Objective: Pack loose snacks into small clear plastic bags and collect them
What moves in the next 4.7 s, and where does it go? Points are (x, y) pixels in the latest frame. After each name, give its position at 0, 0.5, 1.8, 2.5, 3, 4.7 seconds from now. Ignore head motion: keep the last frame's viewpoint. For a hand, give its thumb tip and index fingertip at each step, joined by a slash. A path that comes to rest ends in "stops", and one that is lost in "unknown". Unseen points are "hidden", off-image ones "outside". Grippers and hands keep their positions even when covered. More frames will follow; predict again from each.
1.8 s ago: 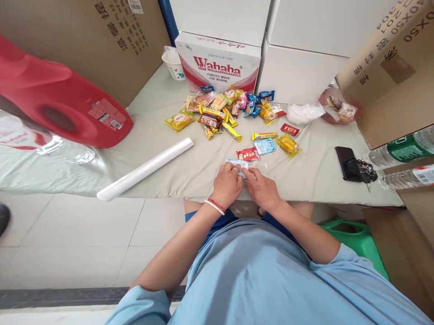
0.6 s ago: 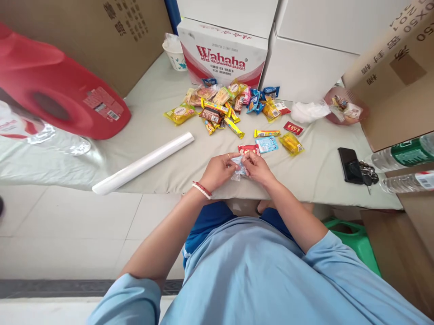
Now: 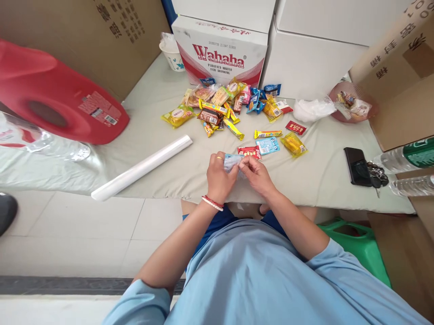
bagged blue and yellow snack bundle: (233, 162) (258, 165) (348, 96) (356, 94) stops
left hand: (234, 164)/(230, 160) (260, 186)/(263, 168) (224, 172)/(222, 168) (223, 172)/(220, 170) (222, 176)/(223, 172) (211, 184)/(212, 176)
right hand: (240, 163)/(243, 169) (260, 165)/(256, 164) (355, 98)/(360, 100) (324, 103)/(329, 102) unknown

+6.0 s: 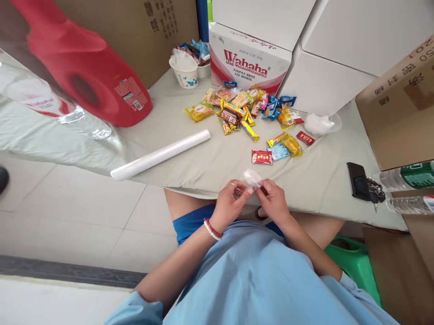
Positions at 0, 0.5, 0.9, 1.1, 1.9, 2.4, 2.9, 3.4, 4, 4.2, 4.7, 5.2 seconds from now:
clear plastic bag: (252, 180) (255, 185) (253, 184) (243, 188) (256, 187) (252, 175) (274, 154) (272, 160) (274, 167) stops
left hand: (249, 189)/(245, 191) (248, 184)/(243, 188) (239, 176)/(233, 181) (240, 177)/(234, 182) (222, 169)/(215, 170) (228, 173)/(227, 164) (251, 173)/(246, 176) (271, 181)/(267, 184) (259, 173)/(254, 177) (265, 176)/(256, 177) (266, 183)/(264, 178) (272, 185)/(267, 186)
right hand: (255, 188)/(255, 192) (265, 182)/(266, 185) (271, 182)/(272, 177) (254, 188)/(251, 186) (298, 174)/(298, 179) (280, 171)/(281, 175) (275, 176)/(275, 179) (268, 185)/(270, 174) (269, 185)/(271, 176) (270, 185)/(273, 176) (267, 188)/(272, 173) (280, 179)/(277, 179)

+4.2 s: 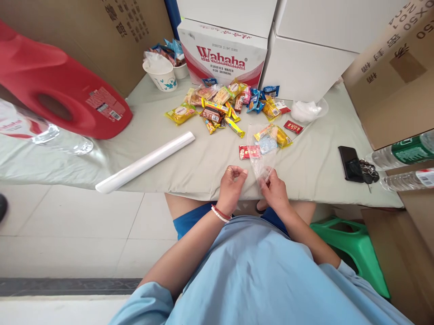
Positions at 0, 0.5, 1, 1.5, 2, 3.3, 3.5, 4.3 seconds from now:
clear plastic bag: (263, 161) (259, 159) (257, 162) (227, 155) (223, 153) (229, 153) (231, 154) (220, 157)
yellow snack bar: (235, 127) (235, 127) (235, 127) (235, 127) (235, 127) (235, 127) (235, 127) (234, 108)
left hand: (250, 171)/(243, 172) (254, 177)/(253, 173) (260, 179)/(256, 181) (195, 167)/(193, 173) (200, 179)/(206, 176) (213, 168)/(211, 152) stops
right hand: (260, 179)/(263, 169) (258, 182)/(262, 166) (267, 172)/(265, 172) (265, 177)/(267, 182) (247, 158)/(251, 148) (272, 140)/(273, 147) (238, 129)/(240, 125) (236, 118)/(239, 106)

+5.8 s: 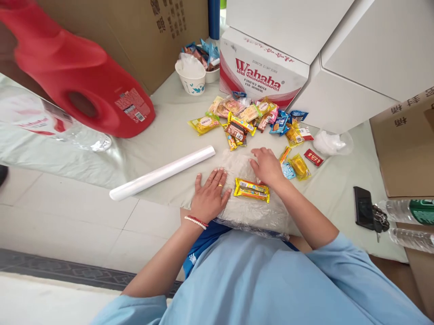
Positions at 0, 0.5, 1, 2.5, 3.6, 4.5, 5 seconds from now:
clear plastic bag: (248, 194) (248, 194) (248, 194) (259, 186) (248, 190) (263, 191) (251, 186)
yellow snack bar: (252, 193) (252, 193) (252, 193) (252, 193) (242, 194) (249, 192) hidden
yellow snack bar: (252, 185) (252, 185) (252, 185) (252, 185) (243, 184) (248, 183) hidden
yellow and dark snack bar: (231, 143) (255, 145) (251, 188) (261, 194) (247, 190) (254, 190) hidden
right hand: (248, 161)/(249, 152) (262, 151)/(259, 139) (261, 194)/(253, 186) (264, 164)/(265, 152) (254, 200)/(245, 195) (285, 188)/(286, 186) (263, 184)/(262, 187)

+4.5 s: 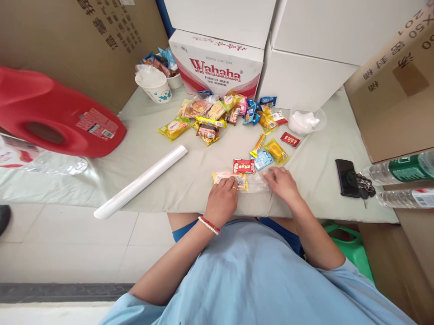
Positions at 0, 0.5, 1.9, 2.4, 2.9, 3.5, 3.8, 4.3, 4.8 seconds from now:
clear plastic bag: (239, 181) (224, 179) (228, 179) (254, 157) (254, 153) (251, 164) (237, 195) (234, 185) (234, 185)
yellow snack bar: (231, 185) hidden hidden (251, 161) (252, 159) (248, 169) (241, 177) (231, 190) (231, 190)
yellow snack bar: (229, 177) hidden hidden (259, 154) (260, 152) (255, 160) (248, 168) (238, 180) (238, 180)
yellow and dark snack bar: (231, 181) hidden hidden (254, 157) (255, 155) (251, 165) hidden hidden hidden
white paper cup with teal print: (155, 87) (155, 87) (155, 87) (155, 87) (148, 82) (188, 119) (230, 167) (274, 184) (272, 188)
wad of white plastic bags: (151, 76) (151, 76) (151, 76) (151, 76) (145, 74) (181, 112) (230, 166) (272, 181) (269, 190)
left hand: (234, 190)/(239, 182) (235, 194)/(241, 187) (242, 188)/(243, 184) (186, 163)/(187, 163) (164, 94)/(159, 82) (186, 139)/(189, 137) (225, 187)/(234, 186) (265, 196)/(271, 197) (267, 202)/(270, 172)
right hand: (265, 175)/(268, 173) (239, 174)/(239, 178) (238, 178)/(233, 174) (259, 165)/(260, 155) (263, 162)/(265, 151) (259, 171)/(256, 160) (244, 185)/(238, 181) (271, 189)/(265, 175) (270, 193)/(264, 186)

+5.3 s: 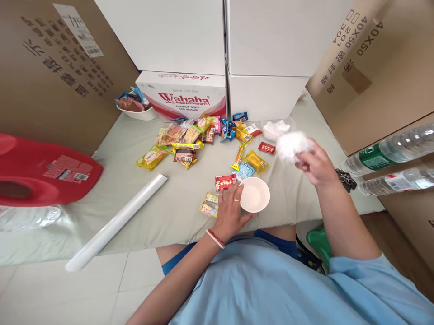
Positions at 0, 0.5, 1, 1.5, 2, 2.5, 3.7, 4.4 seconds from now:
white paper cup with teal print: (254, 195) (252, 195) (252, 195) (252, 195) (252, 195) (252, 195) (252, 195) (306, 170)
wad of white plastic bags: (292, 147) (271, 125) (275, 121) stops
white square dish: (138, 111) (138, 111) (138, 111) (138, 111) (138, 111) (135, 120) (198, 108) (271, 187)
bunch of blue and brown snack packets: (133, 100) (133, 100) (133, 100) (133, 100) (133, 100) (130, 111) (234, 137) (234, 137)
left hand: (251, 211)/(245, 184) (205, 229)/(192, 211) (163, 235)/(150, 223) (136, 135)/(136, 132) (147, 128)/(141, 121) (152, 130)/(150, 126) (175, 136)/(178, 138) (252, 218)/(249, 223)
right hand: (295, 153)/(295, 142) (270, 119)/(276, 117) (290, 105)/(297, 107) (284, 197)/(285, 186) (287, 196)/(287, 187) (287, 195)/(287, 187) (278, 203)/(272, 193) (318, 200)/(316, 194)

